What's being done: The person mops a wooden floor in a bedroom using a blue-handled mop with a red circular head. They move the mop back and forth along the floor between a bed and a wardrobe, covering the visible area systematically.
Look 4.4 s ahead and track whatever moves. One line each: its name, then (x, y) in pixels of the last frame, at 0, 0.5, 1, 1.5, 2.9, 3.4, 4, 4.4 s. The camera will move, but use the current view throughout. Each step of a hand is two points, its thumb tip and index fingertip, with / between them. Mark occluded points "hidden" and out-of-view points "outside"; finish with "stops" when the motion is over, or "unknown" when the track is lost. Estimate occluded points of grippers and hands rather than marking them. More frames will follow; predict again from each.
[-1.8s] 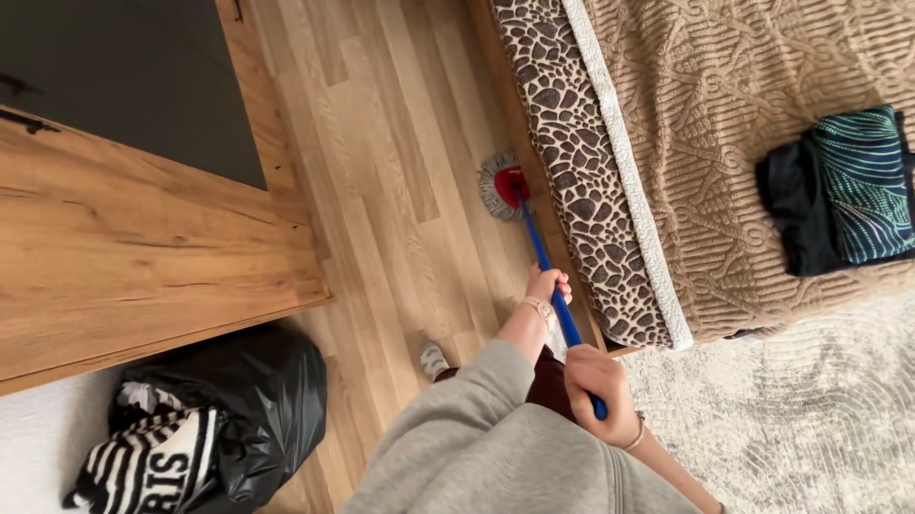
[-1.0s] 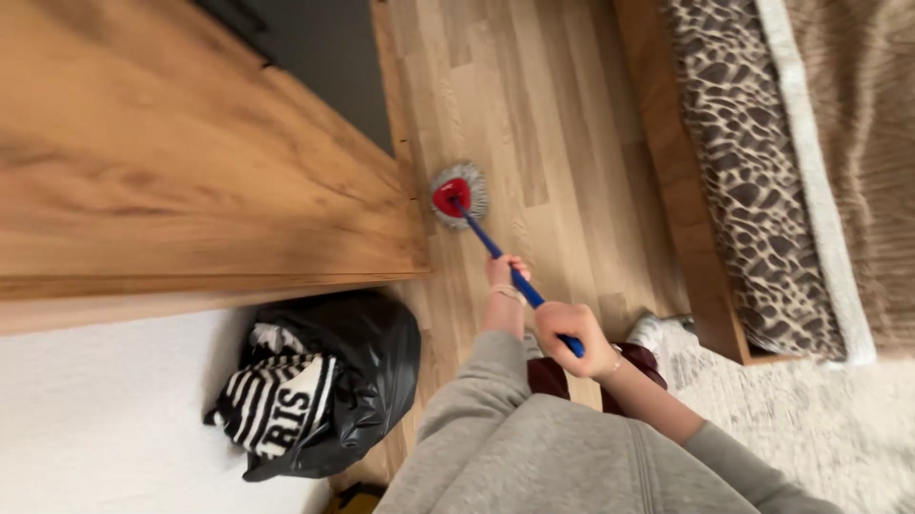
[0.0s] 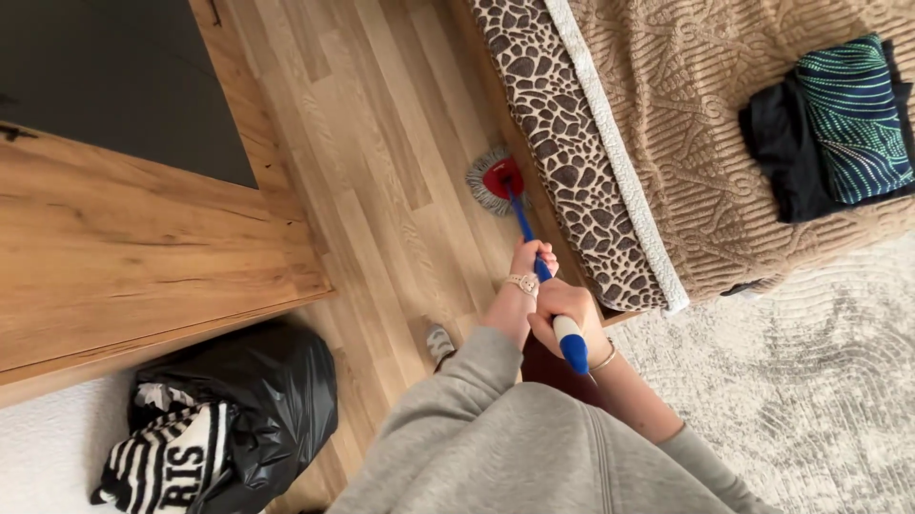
blue-handled mop with red head: (525, 228) (378, 261) (321, 281) (475, 236) (344, 250) (456, 242) (490, 230) (386, 254)
left hand: (550, 247)/(529, 228) (423, 271)/(404, 261) (376, 285)/(370, 284) (517, 257)/(503, 251) (396, 290)/(380, 281) (492, 291)/(469, 277) (516, 280)/(497, 263) (419, 300)/(409, 290)
right hand: (528, 309)/(551, 329) (352, 366)/(378, 371) (316, 351)/(346, 354) (490, 323)/(513, 334) (373, 339)/(372, 350) (496, 343)/(484, 355) (498, 327)/(493, 345) (412, 351)/(412, 371)

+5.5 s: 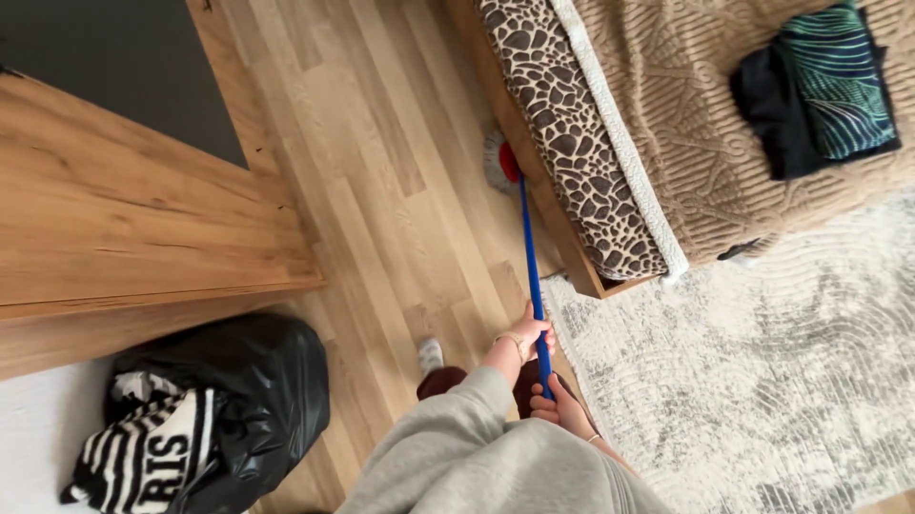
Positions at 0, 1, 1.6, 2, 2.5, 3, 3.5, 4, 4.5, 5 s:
blue-handled mop with red head: (530, 257) (379, 316) (545, 297) (462, 300) (381, 333) (524, 320) (570, 304) (493, 274) (391, 295) (315, 304)
left hand: (552, 324)/(530, 297) (426, 344)/(419, 335) (565, 335)/(546, 321) (496, 334)/(481, 323) (426, 356)/(410, 347) (549, 368)/(526, 349) (598, 322)/(566, 309) (537, 270)/(534, 276) (450, 279)/(443, 282) (385, 275)/(378, 282)
right hand: (550, 372)/(541, 389) (436, 398)/(437, 418) (581, 408)/(574, 423) (503, 405)/(504, 423) (435, 418)/(441, 435) (565, 444)/(560, 459) (629, 460)/(633, 431) (503, 375)/(524, 396) (406, 379)/(430, 392) (309, 370)/(334, 378)

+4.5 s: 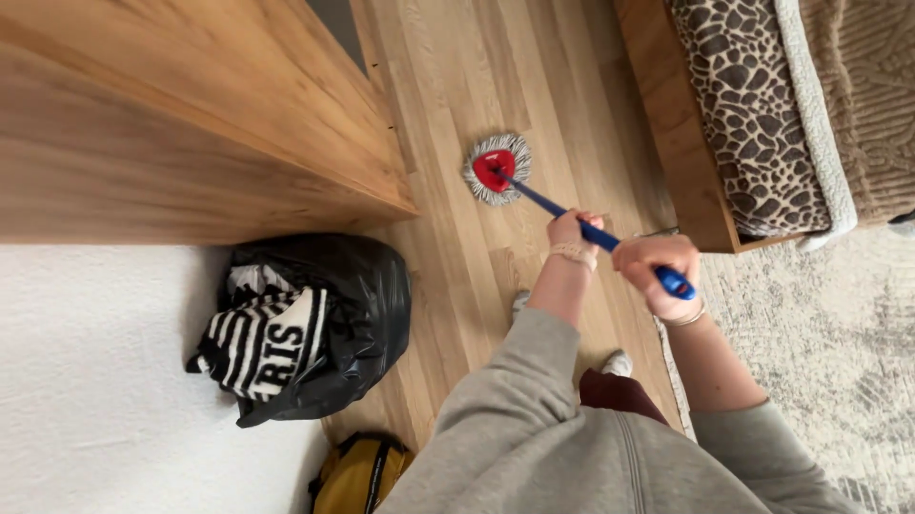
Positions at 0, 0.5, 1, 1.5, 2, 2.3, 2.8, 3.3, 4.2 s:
blue-handled mop with red head: (550, 207) (470, 207) (491, 216) (662, 212) (737, 203) (665, 188) (471, 208) (550, 195) (658, 205)
left hand: (584, 211)/(576, 213) (510, 201)/(503, 207) (513, 218)/(513, 218) (642, 234)/(625, 230) (695, 226)/(680, 231) (629, 212)/(620, 221) (468, 228)/(465, 234) (528, 218)/(524, 228) (636, 231)/(624, 236)
right hand: (623, 267)/(636, 287) (527, 244)/(546, 258) (528, 269)/(540, 281) (781, 292)/(794, 312) (791, 329)/(808, 336) (698, 312)/(721, 318) (511, 315)/(535, 315) (606, 317)/(622, 318) (759, 327)/(780, 347)

